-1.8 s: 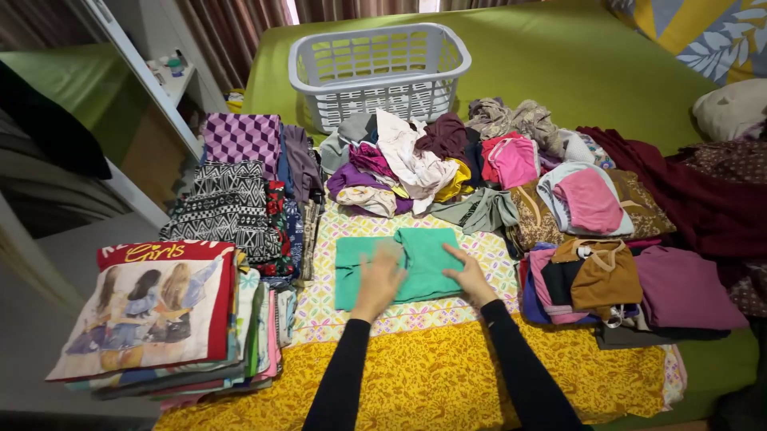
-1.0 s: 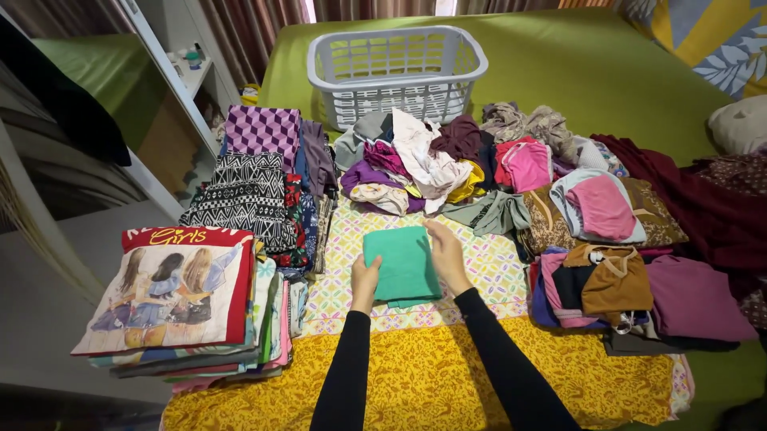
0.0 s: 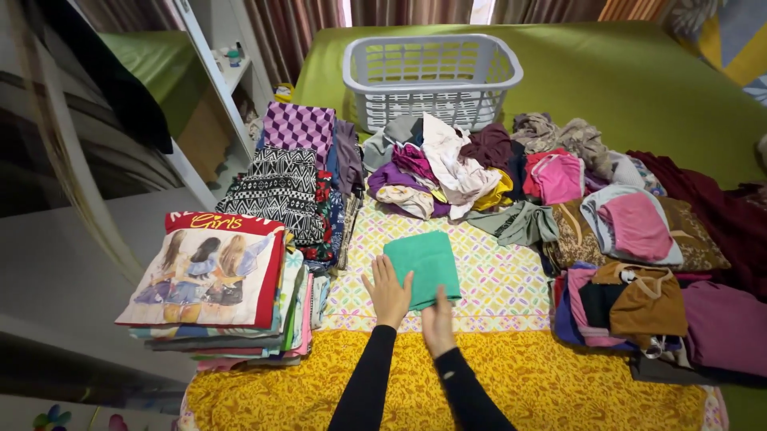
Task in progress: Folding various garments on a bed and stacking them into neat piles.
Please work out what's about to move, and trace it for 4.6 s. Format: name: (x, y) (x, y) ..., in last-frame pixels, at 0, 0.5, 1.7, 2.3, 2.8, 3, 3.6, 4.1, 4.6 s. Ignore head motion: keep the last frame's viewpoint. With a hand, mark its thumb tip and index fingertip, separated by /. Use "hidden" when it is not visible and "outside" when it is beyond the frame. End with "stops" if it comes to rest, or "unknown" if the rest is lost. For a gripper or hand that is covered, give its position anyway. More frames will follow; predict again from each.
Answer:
teal green garment: (424, 268) (385, 232) (186, 284) (169, 274) stops
pale pink printed shirt: (458, 168) (458, 168) (458, 168) (442, 167) (457, 158) (457, 205) (423, 206) (389, 219) (412, 234)
left hand: (411, 272)/(382, 255) (229, 234)/(231, 221) (239, 259)/(200, 225) (315, 216)/(274, 175) (432, 197)/(420, 178) (404, 203)/(402, 205) (416, 202)/(419, 199) (355, 126)/(359, 135) (429, 185)/(414, 171)
right hand: (443, 284)/(434, 274) (400, 238)/(398, 224) (255, 247)/(243, 242) (442, 183)/(448, 165) (509, 108)/(510, 76) (501, 147)/(519, 124) (414, 233)/(433, 189) (474, 214)/(473, 219) (434, 188)/(422, 187)

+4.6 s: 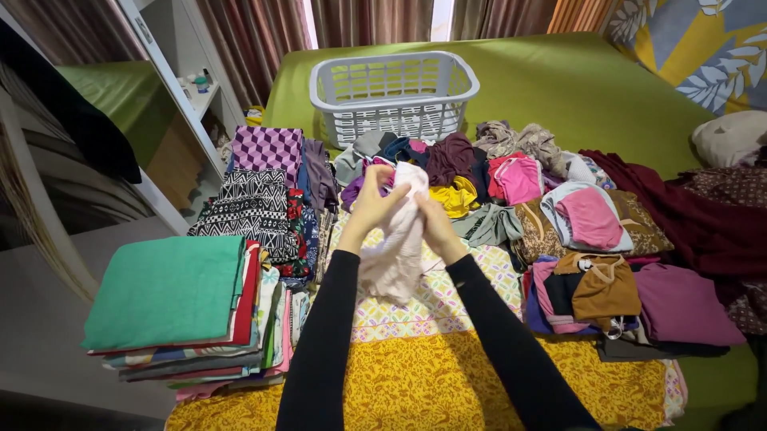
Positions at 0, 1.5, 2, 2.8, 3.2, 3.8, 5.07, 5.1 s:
pale pink printed shirt: (398, 239) (418, 255) (435, 234) (446, 249) (425, 243) (430, 252) (423, 255) (422, 256)
left hand: (410, 193)/(395, 181) (416, 219)/(416, 219) (374, 233)/(375, 223) (410, 265)/(402, 251) (383, 261)/(359, 239) (386, 210)/(392, 207) (399, 221)/(397, 210) (393, 220)/(393, 208)
right hand: (415, 196)/(403, 196) (425, 218)/(422, 219) (507, 191)/(495, 190) (500, 211)/(499, 202) (472, 198)/(462, 197) (449, 235)/(442, 218) (430, 224)/(421, 213) (425, 229)/(416, 216)

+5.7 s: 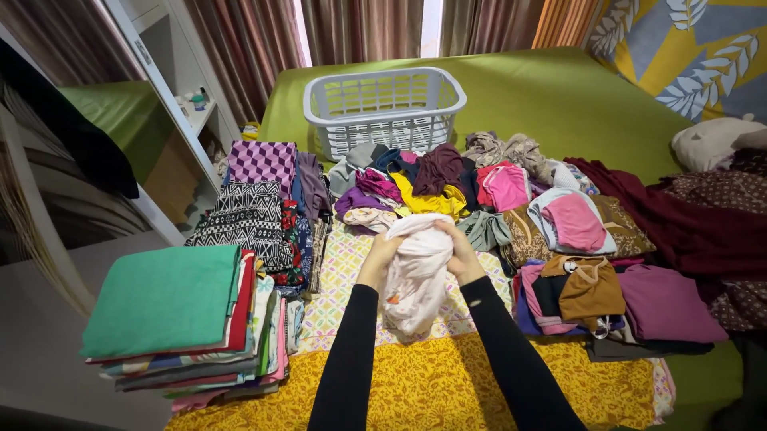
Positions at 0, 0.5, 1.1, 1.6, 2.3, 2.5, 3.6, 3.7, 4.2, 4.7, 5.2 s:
pale pink printed shirt: (417, 269) (412, 265) (412, 228) (406, 247) (424, 262) (418, 267) (428, 264) (426, 263) (417, 268) (397, 232) (406, 251)
left hand: (408, 235)/(411, 229) (405, 215)/(416, 210) (344, 236)/(341, 232) (367, 217)/(372, 203) (410, 227)/(399, 220) (388, 234)/(382, 222) (425, 241)/(433, 228) (425, 237)/(436, 231) (388, 210)/(407, 208) (331, 194)/(331, 187) (382, 207)/(380, 204)
right hand: (433, 225)/(421, 220) (434, 208)/(421, 209) (584, 145)/(577, 146) (419, 219)/(412, 218) (436, 217)/(434, 205) (418, 237)/(408, 228) (425, 224)/(419, 217) (418, 223)/(416, 215) (412, 241)/(418, 237) (514, 174)/(506, 166) (473, 196)/(475, 184)

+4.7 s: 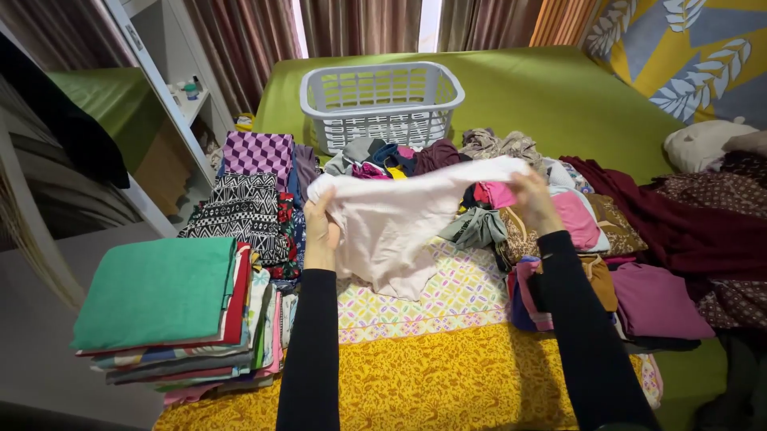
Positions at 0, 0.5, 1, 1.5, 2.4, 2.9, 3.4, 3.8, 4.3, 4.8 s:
pale pink printed shirt: (395, 227) (404, 247) (409, 255) (413, 256) (427, 246) (428, 262) (424, 246) (393, 251) (396, 261) (386, 246)
left hand: (330, 189)/(330, 181) (381, 203)/(379, 199) (402, 213)/(396, 201) (410, 204)/(414, 214) (401, 220)/(392, 216) (412, 211)/(415, 211) (402, 213)/(395, 212) (326, 218)/(322, 217) (382, 209)/(396, 199) (334, 150)/(338, 143)
right hand: (513, 172)/(506, 164) (472, 194)/(474, 182) (416, 219)/(410, 198) (414, 228)/(409, 191) (456, 205)/(447, 200) (433, 219)/(424, 200) (464, 192)/(441, 177) (567, 147)/(555, 144) (393, 238)/(389, 225) (414, 244)/(412, 230)

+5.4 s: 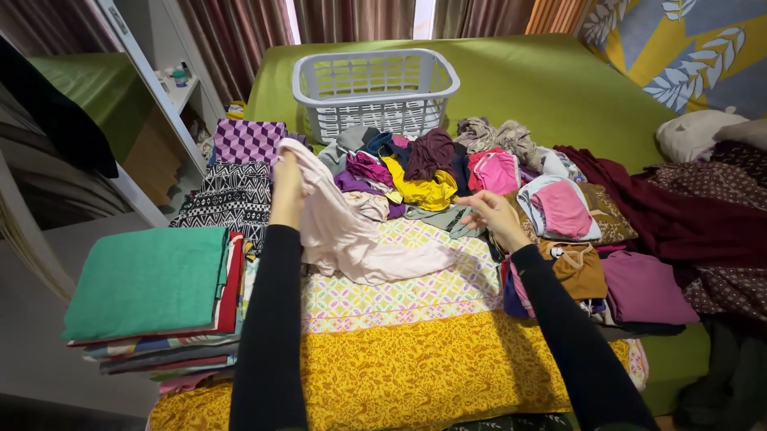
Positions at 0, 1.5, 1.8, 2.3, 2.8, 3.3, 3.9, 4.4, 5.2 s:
pale pink printed shirt: (342, 227) (403, 188) (404, 189) (417, 176) (414, 188) (425, 220) (400, 295) (390, 292) (402, 149)
left hand: (284, 145)/(303, 158) (286, 133)/(295, 122) (316, 127)/(313, 109) (285, 121)/(298, 110) (329, 133)/(343, 119) (315, 194)/(316, 193) (380, 297)/(363, 273) (330, 311)/(304, 315) (296, 149)/(301, 145)
right hand: (470, 197)/(466, 203) (519, 126)/(512, 121) (502, 126)/(506, 128) (560, 90)/(540, 79) (532, 126)/(526, 125) (488, 279)/(470, 278) (413, 299)/(420, 268) (422, 224)/(423, 209) (514, 101)/(506, 101)

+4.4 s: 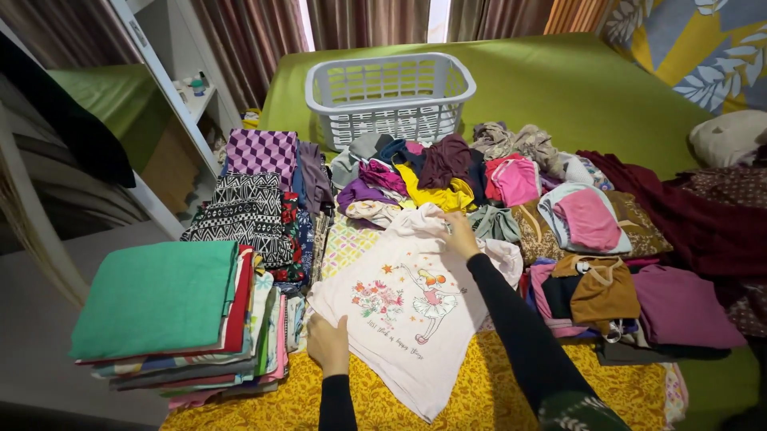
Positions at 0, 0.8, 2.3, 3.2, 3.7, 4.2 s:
pale pink printed shirt: (405, 299) (418, 156) (413, 264) (398, 258) (404, 261) (390, 270)
left hand: (345, 317)/(320, 321) (314, 157)/(318, 153) (404, 277)/(398, 260) (450, 207)/(449, 204) (391, 260)/(388, 264) (408, 273)/(404, 254)
right hand: (437, 230)/(439, 215) (532, 108)/(523, 108) (447, 275)/(452, 252) (475, 277)/(472, 265) (480, 286)/(480, 265) (418, 285)/(421, 265)

